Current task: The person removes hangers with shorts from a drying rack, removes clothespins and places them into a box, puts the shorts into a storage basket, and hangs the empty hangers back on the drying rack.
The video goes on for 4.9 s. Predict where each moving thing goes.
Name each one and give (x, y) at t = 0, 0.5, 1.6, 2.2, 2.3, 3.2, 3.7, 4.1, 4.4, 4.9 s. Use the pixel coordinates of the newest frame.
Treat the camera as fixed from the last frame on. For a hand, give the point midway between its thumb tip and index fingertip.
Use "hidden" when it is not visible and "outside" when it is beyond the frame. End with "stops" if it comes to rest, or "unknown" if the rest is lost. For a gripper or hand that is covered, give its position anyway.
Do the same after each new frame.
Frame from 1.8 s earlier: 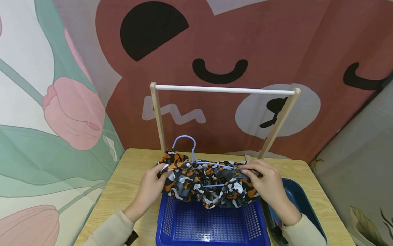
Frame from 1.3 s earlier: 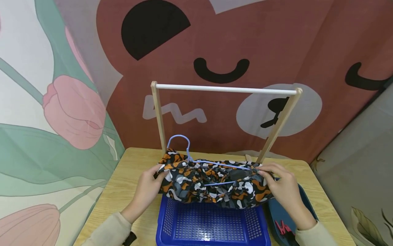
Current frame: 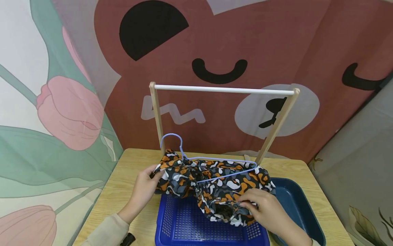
orange, grey and black camouflage shorts: (215, 187) (216, 189) (216, 192) (215, 194) (214, 194) (215, 194) (212, 193) (210, 193) (210, 194) (207, 195)
light blue wire hanger: (191, 168) (192, 169) (195, 171) (196, 174) (197, 174) (206, 172) (224, 169) (238, 168) (246, 163) (244, 164)
left hand: (165, 170) (167, 170) (171, 172) (173, 175) (172, 175) (163, 171) (154, 171) (156, 179) (162, 188) (173, 203)
right hand: (240, 206) (227, 225) (225, 193) (234, 169) (234, 171) (247, 169) (268, 167) (282, 168) (291, 168) (288, 169)

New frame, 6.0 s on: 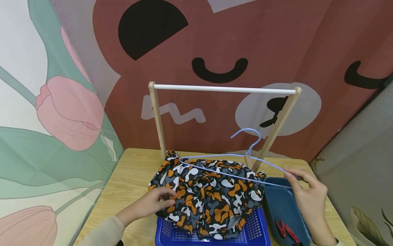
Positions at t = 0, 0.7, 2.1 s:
light blue wire hanger: (245, 165) (242, 169) (229, 162)
left hand: (178, 200) (162, 154) (161, 120)
right hand: (288, 172) (285, 175) (272, 165)

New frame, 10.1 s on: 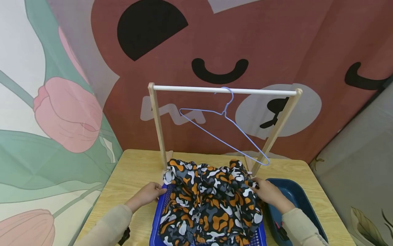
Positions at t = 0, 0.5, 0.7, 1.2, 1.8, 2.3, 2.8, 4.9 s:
orange, grey and black camouflage shorts: (209, 204) (208, 203) (206, 202) (201, 198) (202, 200) (203, 203) (203, 203) hidden
right hand: (252, 184) (249, 174) (240, 169) (206, 205) outside (197, 184) (201, 172) unknown

